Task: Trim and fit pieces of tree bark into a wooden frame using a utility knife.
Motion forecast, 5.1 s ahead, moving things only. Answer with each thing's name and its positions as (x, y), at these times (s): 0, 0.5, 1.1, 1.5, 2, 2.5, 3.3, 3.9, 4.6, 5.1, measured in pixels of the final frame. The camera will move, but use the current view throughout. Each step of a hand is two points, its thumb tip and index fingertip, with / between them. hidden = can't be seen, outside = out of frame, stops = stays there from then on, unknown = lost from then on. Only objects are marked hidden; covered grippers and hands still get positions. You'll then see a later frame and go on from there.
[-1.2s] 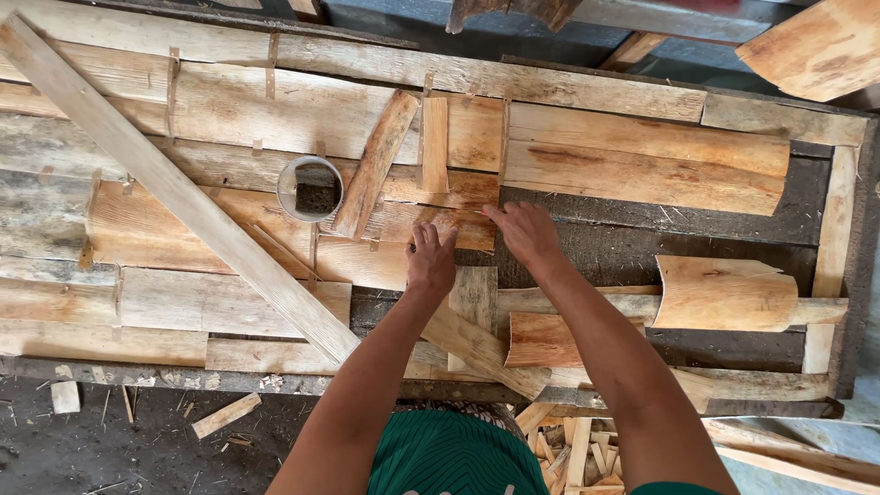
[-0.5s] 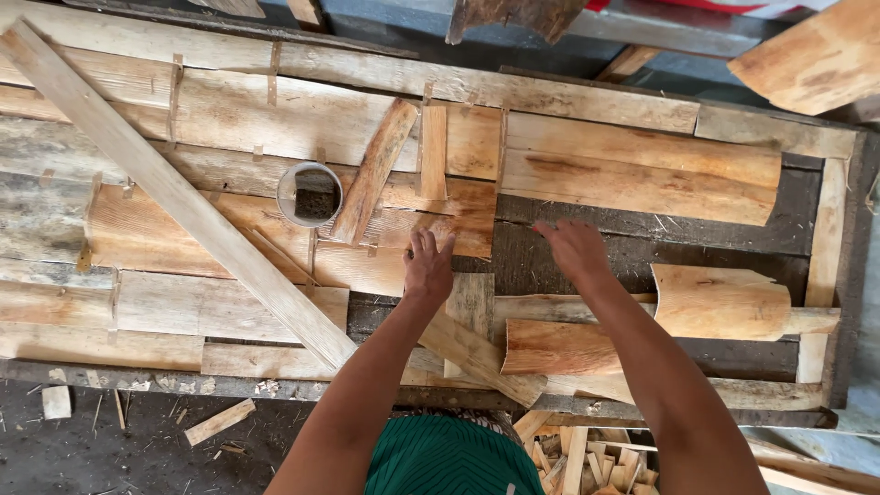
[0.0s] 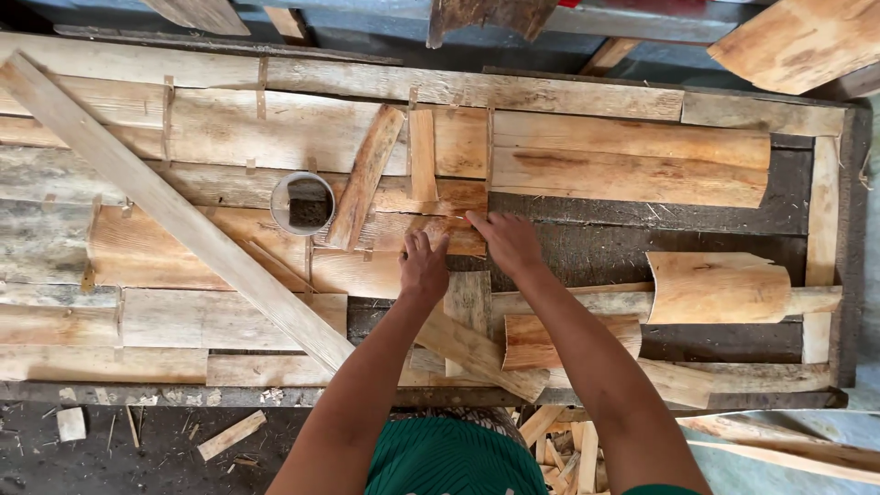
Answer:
red utility knife: (469, 217) (472, 221) (494, 210) (442, 215) (516, 207) (520, 216) (505, 239) (476, 254) (421, 255) (421, 258)
left hand: (440, 268)/(443, 234) (440, 271)/(443, 235) (439, 272)/(443, 235) (437, 271)/(441, 234) (437, 271)/(443, 235) (403, 254)/(423, 224) (385, 244)/(399, 236) (392, 243)/(400, 237) (383, 243)/(401, 237) (392, 239)/(398, 243)
right hand: (496, 230)/(471, 212) (504, 229)/(477, 215) (510, 221)/(499, 203) (447, 227)/(453, 214) (513, 221)/(521, 215) (511, 227)/(521, 223) (502, 254)/(510, 239) (482, 266)/(478, 245) (437, 263)/(420, 247) (450, 263)/(421, 250)

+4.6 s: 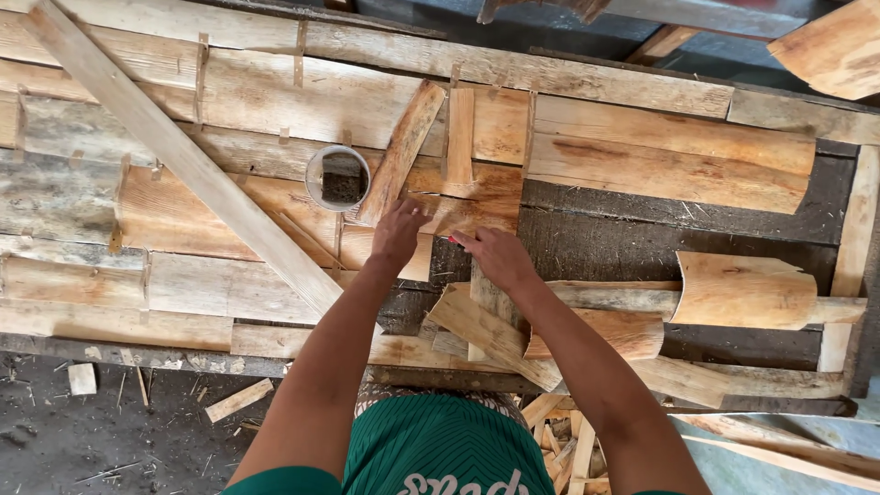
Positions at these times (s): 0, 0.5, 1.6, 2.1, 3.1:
red utility knife: (452, 239) (453, 242) (457, 239) (472, 239) (492, 243)
right hand: (469, 249)/(452, 231) (482, 249)/(453, 234) (477, 247)/(458, 233) (489, 249)/(473, 235) (506, 250)/(493, 238)

